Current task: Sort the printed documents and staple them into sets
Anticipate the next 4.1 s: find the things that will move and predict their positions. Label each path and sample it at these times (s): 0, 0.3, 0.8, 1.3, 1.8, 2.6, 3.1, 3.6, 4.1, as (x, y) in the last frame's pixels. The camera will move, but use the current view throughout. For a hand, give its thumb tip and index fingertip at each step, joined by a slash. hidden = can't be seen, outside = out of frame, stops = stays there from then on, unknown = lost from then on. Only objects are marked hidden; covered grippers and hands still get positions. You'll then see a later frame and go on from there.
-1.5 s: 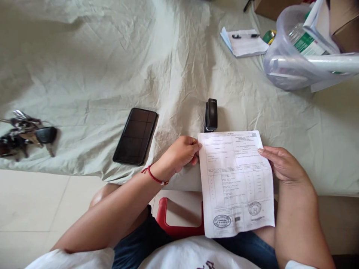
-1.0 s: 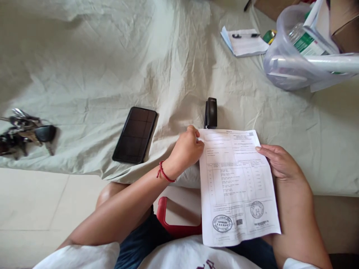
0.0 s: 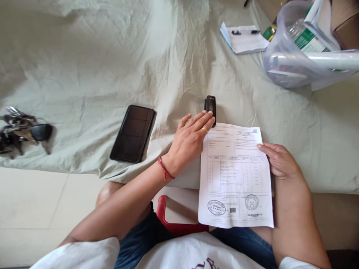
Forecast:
stack of printed documents: (236, 175) (236, 175) (235, 174) (239, 184) (218, 137) (215, 132) (220, 129) (234, 128) (212, 130)
left hand: (197, 130)/(215, 118) (197, 131)/(215, 120) (199, 134)/(215, 122) (197, 125)/(208, 115) (197, 119)/(194, 131) (189, 118)/(188, 122) (183, 118)/(184, 120) unknown
right hand: (252, 143)/(250, 146) (252, 144)/(250, 146) (253, 143)/(250, 145) (256, 158)/(251, 160) (250, 121)/(249, 118) (231, 126)/(239, 120) (248, 118)/(254, 113) (259, 115)/(263, 107) (236, 121)/(245, 117)

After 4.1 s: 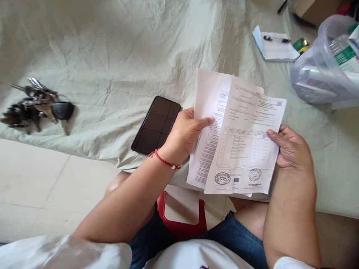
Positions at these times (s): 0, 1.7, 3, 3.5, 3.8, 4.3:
stack of printed documents: (238, 134) (258, 137) (250, 132) (254, 130) (250, 134) (243, 141)
left hand: (219, 120)/(213, 115) (213, 115)/(212, 117) (216, 121)/(214, 118) (219, 120)/(215, 119) (229, 120)/(217, 118) (230, 118)/(219, 121)
right hand: (264, 130)/(270, 126) (289, 126)/(296, 123) (277, 129)/(285, 122) (284, 128)/(294, 120) (273, 127)/(280, 122) (258, 131)/(265, 122)

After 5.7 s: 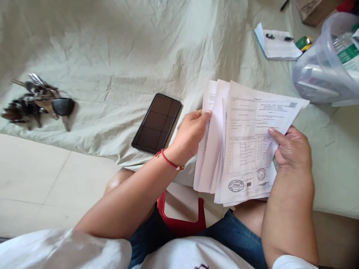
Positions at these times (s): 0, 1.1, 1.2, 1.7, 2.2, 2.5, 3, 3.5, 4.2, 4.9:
stack of printed documents: (246, 142) (249, 137) (249, 137) (249, 137) (249, 137) (249, 137) (249, 137) (249, 137) (248, 133) (244, 135)
left hand: (213, 111)/(215, 120) (214, 111)/(219, 117) (214, 111)/(219, 117) (214, 111)/(219, 117) (214, 110)/(219, 117) (215, 110)/(219, 117) (215, 110)/(220, 117) (215, 110)/(220, 116) (214, 110)/(216, 117) (224, 98)/(222, 109)
right hand: (264, 129)/(272, 122) (275, 129)/(283, 119) (275, 129)/(282, 120) (275, 129)/(283, 121) (274, 128)/(281, 120) (274, 128)/(281, 120) (273, 129)/(280, 121) (272, 128)/(281, 121) (272, 128)/(279, 119) (264, 125)/(270, 120)

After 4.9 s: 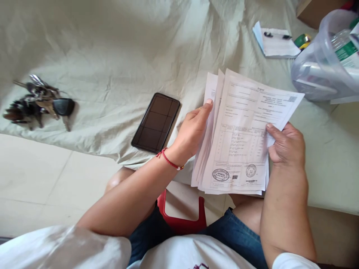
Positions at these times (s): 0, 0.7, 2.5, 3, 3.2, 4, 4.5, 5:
stack of printed documents: (242, 133) (239, 132) (328, 100) (339, 96) (325, 151) (245, 144) (252, 176) (250, 171)
left hand: (221, 96)/(220, 108) (238, 117)/(225, 114) (229, 160)/(219, 151) (230, 160)/(219, 141) (224, 152)/(216, 148) (227, 111)/(225, 118) (219, 127)/(218, 135) (218, 121)/(217, 136)
right hand: (262, 123)/(269, 118) (265, 127)/(273, 123) (257, 146)/(271, 128) unknown

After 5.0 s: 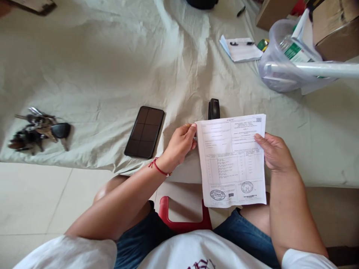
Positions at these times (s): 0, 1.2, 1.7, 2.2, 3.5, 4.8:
stack of printed documents: (232, 161) (232, 163) (225, 172) (226, 170) (226, 171) (221, 164)
left hand: (198, 122)/(198, 135) (213, 133)/(205, 141) (203, 140)/(200, 143) (203, 136)/(199, 138) (203, 136)/(203, 139) (207, 138)/(207, 144)
right hand: (253, 134)/(246, 133) (224, 129)/(214, 123) (226, 126)/(227, 133) (223, 122)/(232, 132) (224, 131)/(210, 117) (262, 145)/(255, 145)

